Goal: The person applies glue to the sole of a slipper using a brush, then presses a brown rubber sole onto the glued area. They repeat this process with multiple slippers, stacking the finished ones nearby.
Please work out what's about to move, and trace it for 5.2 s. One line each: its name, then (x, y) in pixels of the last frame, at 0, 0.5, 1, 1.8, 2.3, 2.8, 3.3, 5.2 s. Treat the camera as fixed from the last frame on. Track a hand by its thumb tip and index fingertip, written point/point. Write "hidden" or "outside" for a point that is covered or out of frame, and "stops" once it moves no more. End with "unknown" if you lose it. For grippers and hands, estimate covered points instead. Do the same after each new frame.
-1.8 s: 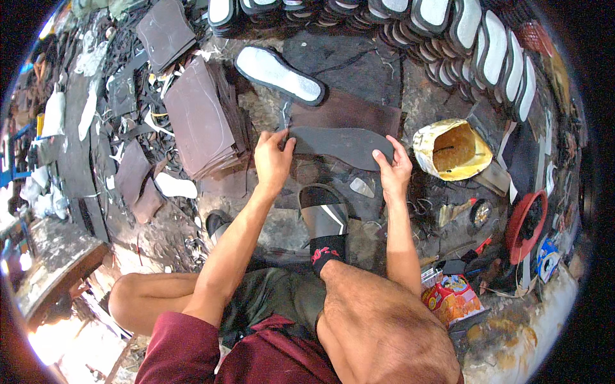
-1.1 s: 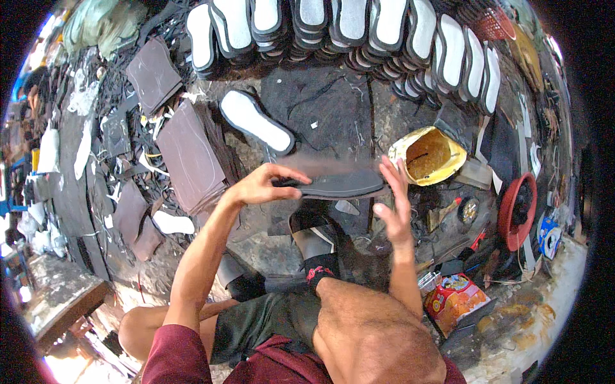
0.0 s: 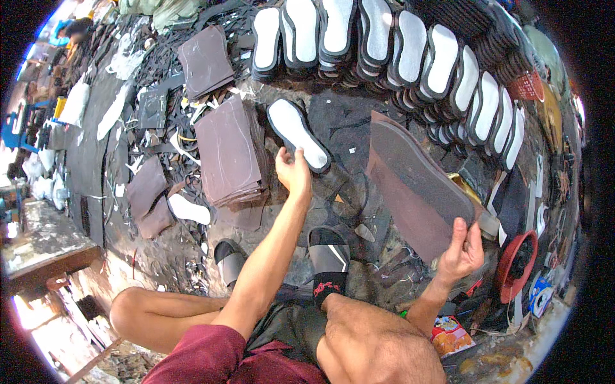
black slipper sole with white padding: (421, 173) (367, 165) (367, 165) (341, 156) (349, 162) (331, 155) stops
brown rubber sheet: (411, 209) (354, 198) (354, 198) (362, 187) (350, 168) (359, 194) hidden hidden
black slipper sole with white padding: (298, 134) (288, 131) (342, 145) (439, 169) (417, 216) (363, 162) (345, 186) (348, 193)
left hand: (300, 148)/(282, 145) (281, 170)/(277, 146) (304, 172)/(308, 159) (334, 203)/(341, 183) (338, 154)/(336, 155) (316, 185)/(316, 169) (306, 199)/(299, 190) (314, 199)/(313, 188)
right hand: (455, 220)/(462, 208) (402, 165)/(412, 146) (449, 156)/(454, 144) (449, 167)/(474, 151) (437, 194)/(418, 179) (442, 162)/(431, 145) (384, 182)/(390, 174) (385, 182)/(395, 174)

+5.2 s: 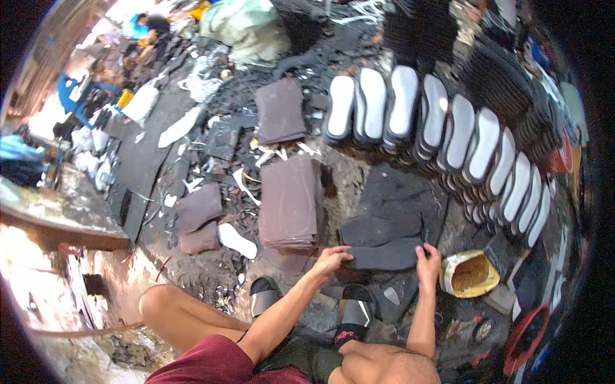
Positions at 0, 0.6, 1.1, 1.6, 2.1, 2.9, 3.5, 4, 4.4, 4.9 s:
brown rubber sheet: hidden (300, 254) (278, 314) (295, 284) (352, 288) (341, 298) (353, 283) (334, 262) (331, 259) (336, 278)
black slipper sole with white padding: (382, 255) (367, 263) (335, 276) hidden hidden hidden hidden hidden hidden hidden
left hand: (351, 256)/(352, 246) (310, 193)/(323, 181) (293, 230)/(351, 230) (305, 221)/(358, 200) (336, 279)/(351, 216) (346, 276)/(346, 254) (340, 277)/(349, 239) (287, 233)/(301, 222) (267, 227)/(279, 229) (313, 262)/(313, 249)
right hand: (417, 250)/(426, 244) (337, 321)/(337, 302) (355, 311)/(362, 311) (352, 273)/(407, 241) (354, 278)/(375, 236) (361, 280)/(363, 267) (379, 252)/(377, 243) (378, 256)/(375, 241) (384, 248)/(385, 237) (370, 251)/(368, 243)

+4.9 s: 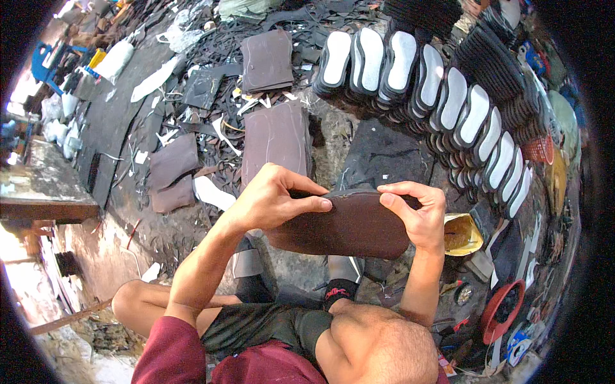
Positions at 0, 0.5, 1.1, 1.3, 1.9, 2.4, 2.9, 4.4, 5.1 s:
brown rubber sheet: (341, 227) (323, 218) (163, 159) stops
brown rubber sheet: (274, 136) (274, 136) (274, 136) (274, 136) (273, 134) (346, 161) (354, 207) stops
black slipper sole with white padding: hidden hidden hidden hidden hidden hidden hidden (329, 65) (358, 133)
black slipper sole with white padding: (370, 60) (370, 60) (370, 60) (370, 60) (370, 60) (370, 60) (367, 56) (363, 52) (420, 125)
left hand: (325, 204)/(320, 192) (283, 195)/(287, 192) (250, 175)/(242, 171) (260, 174)/(252, 174) (264, 160)/(259, 162) (256, 167)/(250, 165) (357, 95)/(343, 91) (341, 97)/(332, 76) (333, 177)/(338, 156)
right hand: (385, 193)/(382, 185) (371, 185)/(370, 161) (297, 183)/(292, 173) (281, 180)/(277, 168) (274, 163)/(280, 153) (345, 164)/(342, 169) (352, 232)/(349, 228) (364, 86)/(364, 80) (394, 176)/(421, 139)

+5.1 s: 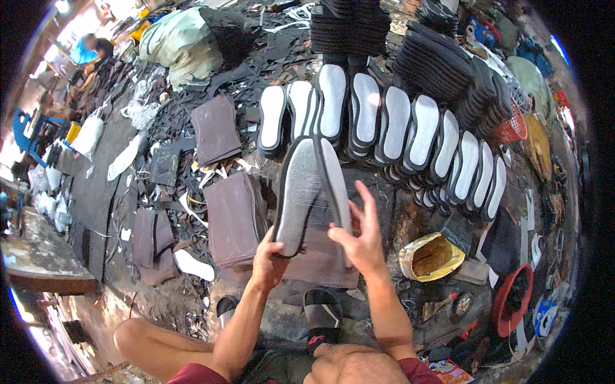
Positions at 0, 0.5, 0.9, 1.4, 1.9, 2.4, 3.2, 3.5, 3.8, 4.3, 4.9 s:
black slipper sole with white padding: (298, 195) (294, 215) (310, 249) (335, 294) (327, 302) (332, 291) (329, 289) (315, 272) (316, 259) (316, 239) (404, 228)
black slipper sole with white padding: (335, 187) (381, 210) (374, 225) stops
left hand: (279, 245)/(285, 220) (257, 263)/(280, 238) (239, 252)/(267, 223) (323, 268)/(320, 232) (323, 280)/(321, 243) (324, 283)/(321, 245) (318, 276)/(313, 236) (313, 251)/(304, 218) (311, 237)/(308, 216) (302, 203)/(290, 192) (303, 254)/(279, 231)
right hand: (334, 233)/(359, 186) (373, 228)/(395, 201) (366, 222)/(372, 202) (337, 250)/(341, 231) (335, 245)/(343, 236) (337, 234)/(342, 221) (338, 245)/(339, 233) (370, 268)/(382, 214) (319, 283)/(352, 228) (362, 267)/(380, 208) (440, 257)/(454, 240)

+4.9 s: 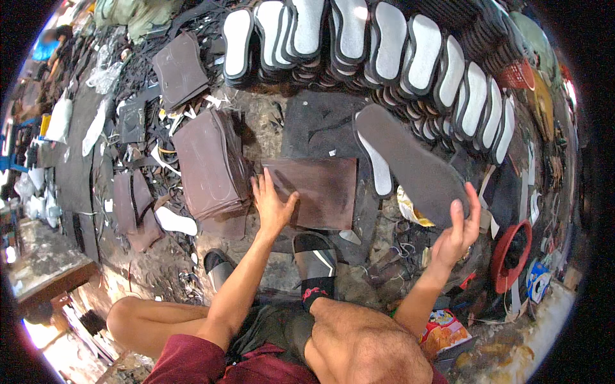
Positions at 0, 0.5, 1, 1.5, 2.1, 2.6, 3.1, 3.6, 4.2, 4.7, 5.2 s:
brown rubber sheet: (309, 193) (328, 200) stops
black slipper sole with white padding: (413, 165) (387, 258) (373, 261) stops
black slipper sole with white padding: (377, 165) (377, 165) (382, 138) (336, 150) (403, 206) (350, 280) (362, 307) (352, 269) (302, 213) (261, 225) (305, 274)
left hand: (291, 193)/(261, 168) (283, 194)/(263, 162) (291, 193)/(275, 170) (322, 168)/(301, 147) (338, 267)/(342, 236) (332, 197)/(323, 158) (328, 218)/(324, 173) (326, 212)/(323, 175) (276, 155)/(283, 143) (249, 169)/(209, 128) (299, 218)/(268, 138)
right hand: (451, 204)/(465, 184) (402, 263)/(416, 252) (375, 157)/(395, 129) (345, 167)/(364, 130) (386, 161)/(407, 131) (345, 184)/(352, 168) (336, 188)/(351, 175) (342, 168)/(349, 136) (331, 246)/(321, 226) (312, 255)/(301, 240) (326, 196)/(330, 167)

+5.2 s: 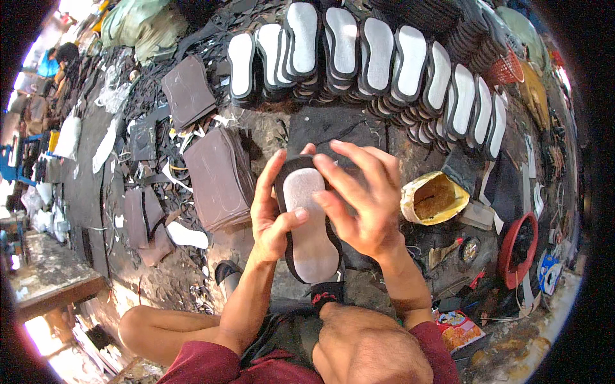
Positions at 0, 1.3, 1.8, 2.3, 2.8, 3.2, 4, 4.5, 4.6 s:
brown rubber sheet: (299, 177) (299, 177) (299, 177) (299, 177) (299, 177) (299, 177) (329, 202) (328, 184) (328, 184)
black slipper sole with white padding: (307, 221) (310, 238) (315, 239) (309, 205) (366, 193) (371, 195) (385, 167) (326, 215) (327, 216)
left hand: (305, 215)/(274, 146) (307, 189)/(311, 170) (280, 167)/(303, 164) (249, 155)/(257, 143) (274, 176)/(307, 166) (313, 181)/(313, 164) (321, 175)/(328, 169) (284, 216)/(279, 208) (284, 217)/(280, 210)
right hand: (328, 194)/(329, 166) (320, 189)/(327, 173) (313, 180)/(318, 172) (328, 267)/(332, 222) (410, 234)/(408, 227) (412, 231)/(425, 224) (429, 201)/(449, 180) (365, 216)/(371, 199) (365, 217)/(370, 201)

